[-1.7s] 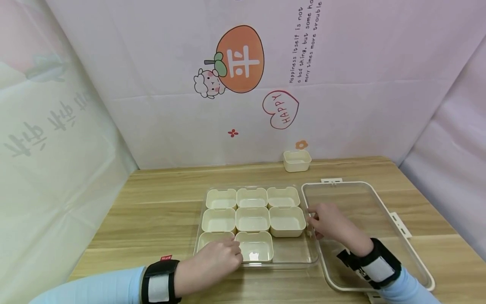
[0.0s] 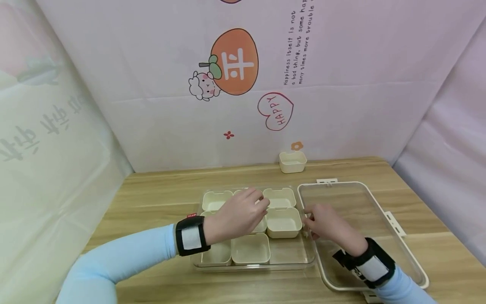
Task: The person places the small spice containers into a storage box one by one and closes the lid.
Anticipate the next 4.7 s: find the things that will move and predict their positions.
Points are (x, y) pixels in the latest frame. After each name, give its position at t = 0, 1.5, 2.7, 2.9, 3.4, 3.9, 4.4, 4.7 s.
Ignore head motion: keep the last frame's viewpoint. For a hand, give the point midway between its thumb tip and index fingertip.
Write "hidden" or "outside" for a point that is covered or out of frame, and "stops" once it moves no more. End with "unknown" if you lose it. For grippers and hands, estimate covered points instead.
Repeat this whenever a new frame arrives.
left hand: (270, 208) (293, 157) (292, 161) (291, 162) (291, 163) (291, 163) (294, 162) (296, 162)

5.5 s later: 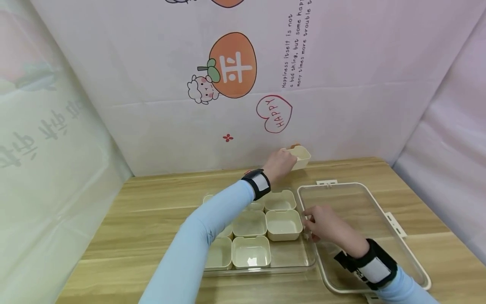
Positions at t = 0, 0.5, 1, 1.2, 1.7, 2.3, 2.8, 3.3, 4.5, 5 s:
small cream spice container: (298, 157) (295, 158) (289, 165) (290, 169) (288, 177) (284, 190) (281, 197) (281, 208) (292, 238) (293, 245)
left hand: (294, 162) (290, 163) (282, 173) (282, 177) (280, 186) (272, 198) (268, 206) (267, 218) (275, 248) (279, 254)

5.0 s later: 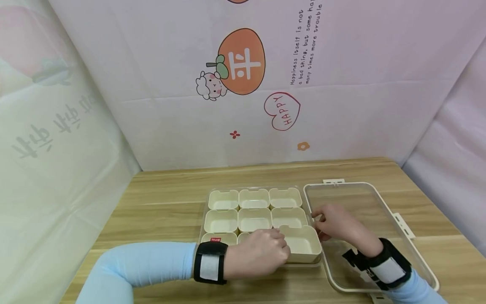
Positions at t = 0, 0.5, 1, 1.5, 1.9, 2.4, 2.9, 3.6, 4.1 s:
left hand: (285, 252) (282, 255) (281, 258) (280, 261) (281, 263) (282, 262) (274, 251) (232, 209) (213, 203)
right hand: (317, 221) (317, 220) (316, 220) (316, 221) (316, 221) (316, 221) (317, 218) (332, 208) (344, 206)

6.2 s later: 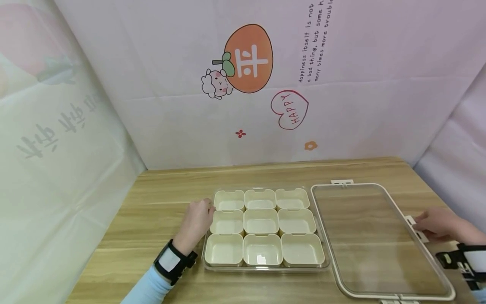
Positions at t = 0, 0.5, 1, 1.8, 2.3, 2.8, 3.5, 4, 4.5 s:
clear lid with cream rim and latches: (375, 237) hidden hidden (375, 232) (373, 227) (372, 222) (367, 211) (362, 203) (357, 196)

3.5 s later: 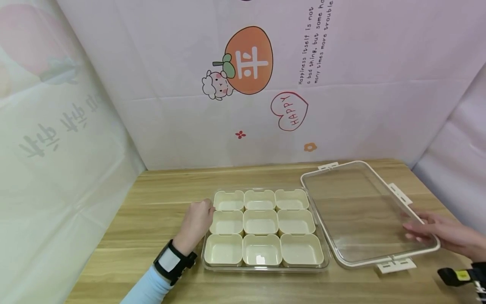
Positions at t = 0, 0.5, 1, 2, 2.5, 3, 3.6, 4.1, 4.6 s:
clear lid with cream rim and latches: (365, 212) (360, 204) (356, 197) (358, 197) (367, 190) (359, 191) (342, 200) (324, 208) (311, 211)
right hand: (407, 216) (405, 211) (403, 202) (417, 195) (427, 190) (417, 187) (396, 188) (377, 188) (361, 187)

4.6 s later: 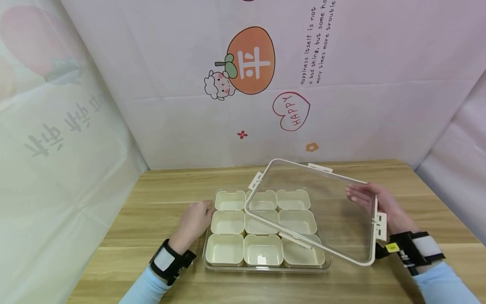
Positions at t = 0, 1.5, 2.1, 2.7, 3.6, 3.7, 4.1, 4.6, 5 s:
clear lid with cream rim and latches: (314, 210) (286, 216) (277, 220) (271, 220) (267, 223) stops
left hand: (217, 212) (218, 207) (215, 209) (206, 213) (193, 208) stops
right hand: (364, 186) (326, 184) (315, 183) (306, 184) (301, 186) (301, 186) (305, 185) (309, 189) (310, 184)

